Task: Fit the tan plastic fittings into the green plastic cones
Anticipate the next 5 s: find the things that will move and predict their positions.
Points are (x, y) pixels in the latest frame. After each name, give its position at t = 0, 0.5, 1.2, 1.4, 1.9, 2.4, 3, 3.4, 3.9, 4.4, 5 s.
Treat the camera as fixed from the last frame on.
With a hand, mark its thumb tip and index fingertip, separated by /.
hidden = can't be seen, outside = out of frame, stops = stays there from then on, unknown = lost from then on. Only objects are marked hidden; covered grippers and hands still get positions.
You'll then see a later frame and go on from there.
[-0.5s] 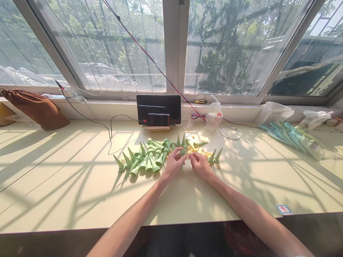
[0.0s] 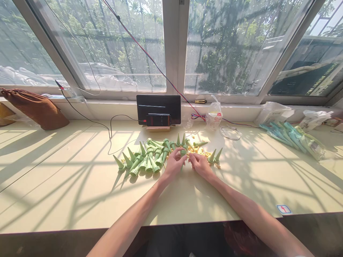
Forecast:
right hand: (189, 153)/(190, 163) (189, 155)/(188, 158) (188, 155)/(190, 161) (189, 154)/(190, 162) (190, 152)/(191, 165) (188, 155)/(189, 155) (189, 155)/(190, 160) (189, 153)/(192, 163) (190, 152)/(192, 164) (188, 156)/(189, 160) (190, 153)/(192, 163)

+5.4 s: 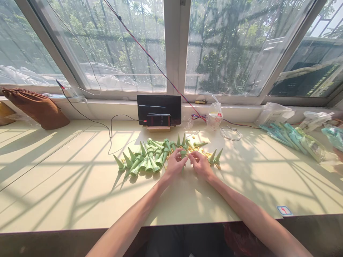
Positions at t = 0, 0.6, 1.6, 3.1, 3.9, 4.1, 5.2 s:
right hand: (189, 155)/(189, 160) (189, 155)/(192, 162) (191, 152)/(193, 164) (191, 153)/(196, 163) (189, 154)/(190, 159) (189, 156)/(189, 158) (190, 155)/(192, 160)

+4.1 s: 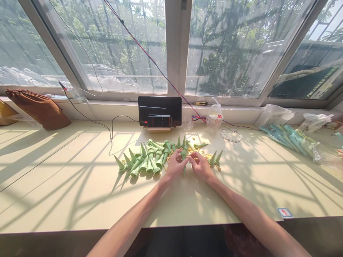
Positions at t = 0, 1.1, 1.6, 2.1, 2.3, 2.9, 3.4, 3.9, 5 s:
green plastic cone: (184, 156) (185, 157) (185, 156) (184, 156) (183, 156) (185, 156) (184, 156) (184, 157) (188, 163)

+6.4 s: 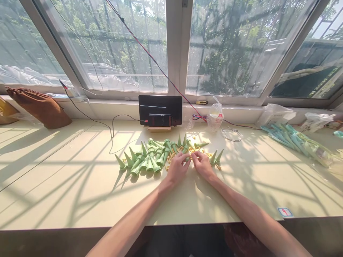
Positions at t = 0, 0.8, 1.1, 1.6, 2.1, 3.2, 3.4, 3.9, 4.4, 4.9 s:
green plastic cone: (187, 160) (188, 161) (186, 160) (185, 159) (166, 151) (112, 150) (114, 151) stops
left hand: (190, 160)/(192, 157) (190, 161)/(188, 167) (188, 160)/(184, 168) (189, 160)/(190, 160) (172, 148)/(173, 149) (120, 150)/(118, 152) (121, 152)/(119, 153) (122, 152)/(120, 153) (113, 150)/(106, 148) (184, 150)/(186, 149)
right hand: (191, 154)/(192, 159) (194, 151)/(194, 164) (195, 151)/(193, 163) (194, 151)/(193, 163) (194, 152)/(192, 164) (192, 153)/(192, 166) (192, 153)/(192, 165) (192, 153)/(192, 166) (192, 153)/(191, 165) (190, 157)/(191, 161)

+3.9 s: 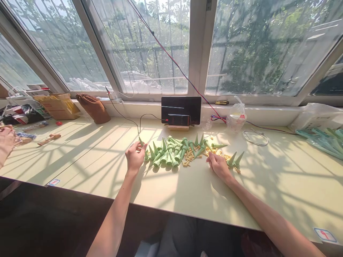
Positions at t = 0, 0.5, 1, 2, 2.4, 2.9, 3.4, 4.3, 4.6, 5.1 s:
green plastic cone: (199, 152) (199, 152) (199, 152) (199, 152) (199, 152) (205, 147) (207, 144) (211, 146) stops
left hand: (147, 144)/(145, 145) (141, 141)/(136, 139) (201, 148)/(203, 146) (200, 153)/(200, 153) (200, 154)/(201, 152) (201, 155)/(203, 152) (206, 152)/(206, 148) (210, 154)/(212, 152) (211, 154)/(213, 153) (211, 156)/(213, 154)
right hand: (209, 151)/(208, 164) (209, 151)/(207, 163) (207, 155)/(207, 159) (205, 156)/(210, 164) (205, 156)/(211, 164) (205, 156)/(210, 164) (209, 151)/(209, 152) (212, 149)/(213, 144) (213, 149)/(212, 145) (212, 149)/(212, 146)

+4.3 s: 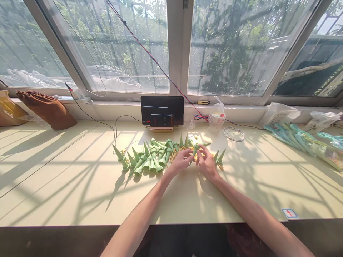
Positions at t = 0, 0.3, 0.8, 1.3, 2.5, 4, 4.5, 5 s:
green plastic cone: (195, 152) (195, 151) (195, 152) (193, 154) (182, 158) stops
left hand: (195, 155)/(197, 153) (196, 156)/(198, 154) (196, 158)/(198, 155) (195, 151)/(196, 156) (187, 153)/(186, 156) (189, 153)/(190, 156) stops
right hand: (197, 151)/(197, 145) (198, 151)/(197, 146) (197, 150)/(197, 148) (196, 152)/(195, 149) (192, 159)/(188, 153) (193, 160)/(191, 155) (194, 159)/(191, 157) (193, 159)/(191, 158)

